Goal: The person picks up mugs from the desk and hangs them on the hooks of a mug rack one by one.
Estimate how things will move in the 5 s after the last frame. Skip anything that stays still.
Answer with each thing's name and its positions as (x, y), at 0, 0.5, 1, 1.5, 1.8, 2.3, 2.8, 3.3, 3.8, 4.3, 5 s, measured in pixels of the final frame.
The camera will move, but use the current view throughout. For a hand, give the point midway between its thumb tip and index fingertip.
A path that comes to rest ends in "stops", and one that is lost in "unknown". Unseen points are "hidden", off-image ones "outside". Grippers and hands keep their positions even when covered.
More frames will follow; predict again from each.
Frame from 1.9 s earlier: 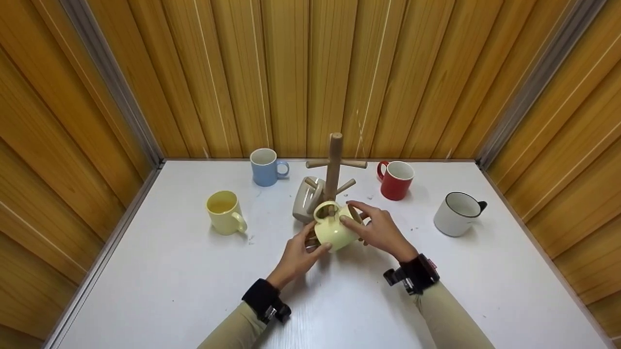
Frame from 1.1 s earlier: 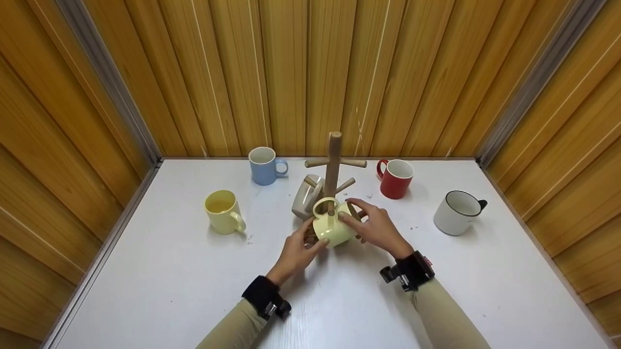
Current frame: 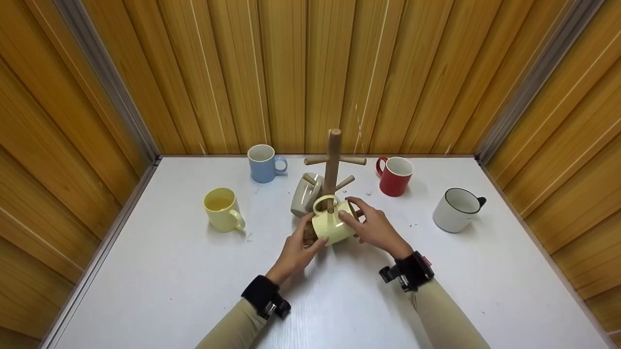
pale yellow mug: (334, 222) (332, 222) (332, 223) (338, 224) (338, 224) (338, 224) (338, 224) (338, 225) (333, 226) (325, 226) (314, 223)
grey-beige mug: (306, 195) (306, 195) (306, 195) (306, 195) (306, 195) (306, 195) (306, 195) (302, 190) (311, 188) (329, 189) (346, 193)
left hand: (328, 228) (325, 227) (320, 224) (332, 204) (338, 196) (337, 195) (336, 195) (335, 194) (330, 195) (321, 196) (308, 193)
right hand: (346, 210) (348, 210) (353, 212) (363, 211) (370, 213) (366, 194) (352, 179) (351, 185) (357, 192) (359, 202) (353, 214)

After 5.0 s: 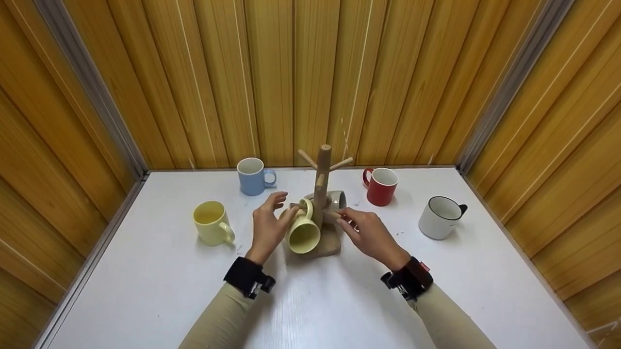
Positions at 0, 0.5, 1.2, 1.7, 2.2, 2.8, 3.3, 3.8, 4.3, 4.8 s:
pale yellow mug: (304, 233) (294, 228) (292, 223) (291, 215) (292, 214) (286, 219) stops
grey-beige mug: (334, 202) (338, 209) (337, 213) (338, 220) stops
left hand: (297, 204) (294, 204) (295, 205) (300, 208) (300, 210) (298, 211) (290, 218) unknown
right hand: (341, 223) (332, 228) (322, 232) (320, 233) (321, 235) (323, 233) (362, 205) (412, 194) (429, 204) (433, 208)

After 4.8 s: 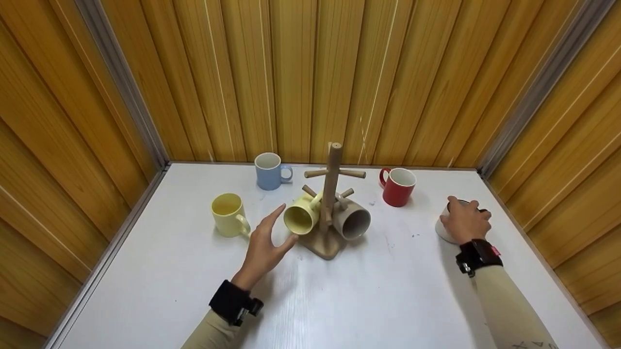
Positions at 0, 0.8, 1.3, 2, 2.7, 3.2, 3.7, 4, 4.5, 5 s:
white ribbed mug with black handle: (452, 222) (450, 222) (438, 211) (417, 218) (391, 238) (364, 255) (340, 267) (333, 268) (332, 266) (329, 255)
left hand: (296, 224) (296, 227) (304, 234) (315, 243) (327, 249) (331, 247) (326, 247) (326, 251) (326, 252) (324, 246)
right hand: (452, 211) (451, 212) (443, 206) (423, 221) (390, 250) (365, 272) (344, 287) (339, 288) (343, 283) (356, 250)

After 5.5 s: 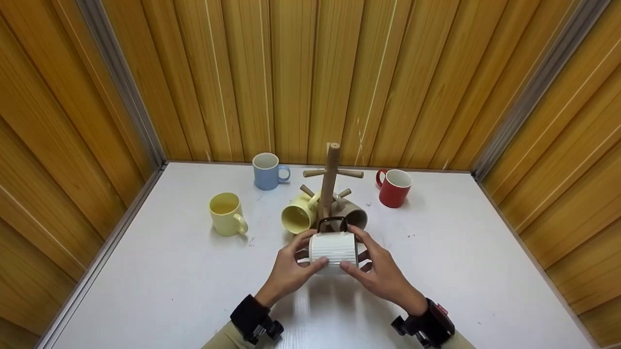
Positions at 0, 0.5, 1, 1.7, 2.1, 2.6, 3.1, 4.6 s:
white ribbed mug with black handle: (333, 251) (336, 249) (338, 247) (335, 244) (335, 245) (336, 245) (334, 242) (324, 236)
right hand: (349, 248) (350, 245) (348, 243) (345, 240) (345, 240) (345, 238) (343, 236) (338, 232)

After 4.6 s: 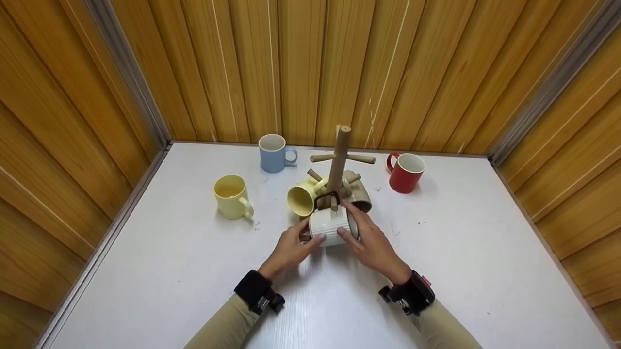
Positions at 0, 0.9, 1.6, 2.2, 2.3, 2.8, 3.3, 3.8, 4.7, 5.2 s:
left hand: (326, 229) (322, 228) (323, 231) (311, 217) (312, 212) (333, 199) (341, 194) stops
right hand: (346, 219) (344, 219) (347, 222) (358, 222) (361, 221) (367, 220) (372, 218) (371, 188) (357, 183) (361, 186)

